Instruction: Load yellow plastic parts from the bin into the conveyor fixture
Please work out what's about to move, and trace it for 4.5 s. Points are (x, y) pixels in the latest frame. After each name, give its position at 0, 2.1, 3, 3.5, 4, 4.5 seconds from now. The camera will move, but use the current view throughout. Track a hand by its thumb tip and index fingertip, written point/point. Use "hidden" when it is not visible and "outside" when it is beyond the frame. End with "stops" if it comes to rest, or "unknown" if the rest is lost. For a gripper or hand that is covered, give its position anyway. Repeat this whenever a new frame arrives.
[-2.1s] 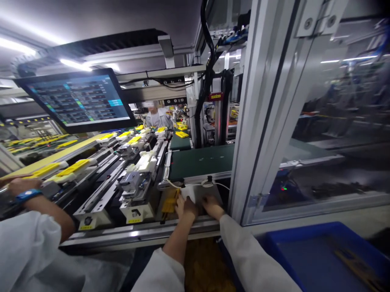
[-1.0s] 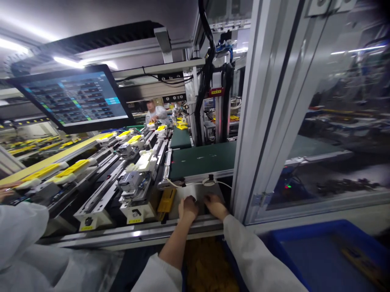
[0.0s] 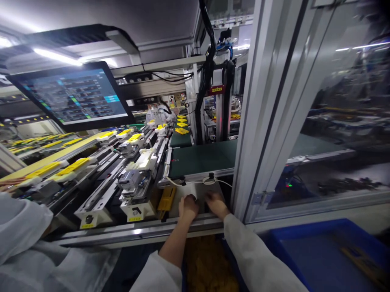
left hand: (197, 200)/(195, 202) (199, 199)/(200, 201) (200, 201)/(200, 201) (200, 196)/(199, 201) (206, 202)/(201, 201) (200, 197)/(199, 200)

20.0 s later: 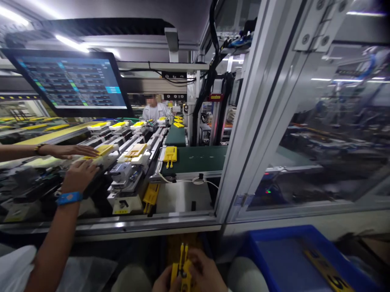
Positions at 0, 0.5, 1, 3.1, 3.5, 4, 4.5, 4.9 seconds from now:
yellow plastic housing with two prongs: (181, 276) (184, 274) (181, 268) (186, 266) (180, 270) (184, 271) (185, 270) (185, 268)
right hand: (188, 266)/(184, 258) (190, 274)/(185, 271) (184, 258)/(179, 256) (194, 264)/(194, 263) (194, 250)/(190, 247) (191, 265)/(186, 262) (188, 260)/(183, 261) (189, 258)/(184, 257)

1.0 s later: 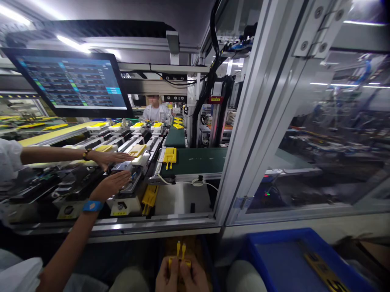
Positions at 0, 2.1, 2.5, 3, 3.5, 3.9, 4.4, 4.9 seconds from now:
left hand: (176, 258)/(179, 262) (182, 255)/(182, 257) (178, 261)/(179, 264) (182, 270)/(182, 262) (185, 266)/(183, 261) stops
right hand: (183, 262)/(177, 259) (192, 267)/(192, 266) (192, 253)/(189, 250) (190, 268)/(184, 265) (187, 264)/(182, 265) (187, 261)/(182, 260) (188, 260)/(185, 262) (189, 261)/(186, 262)

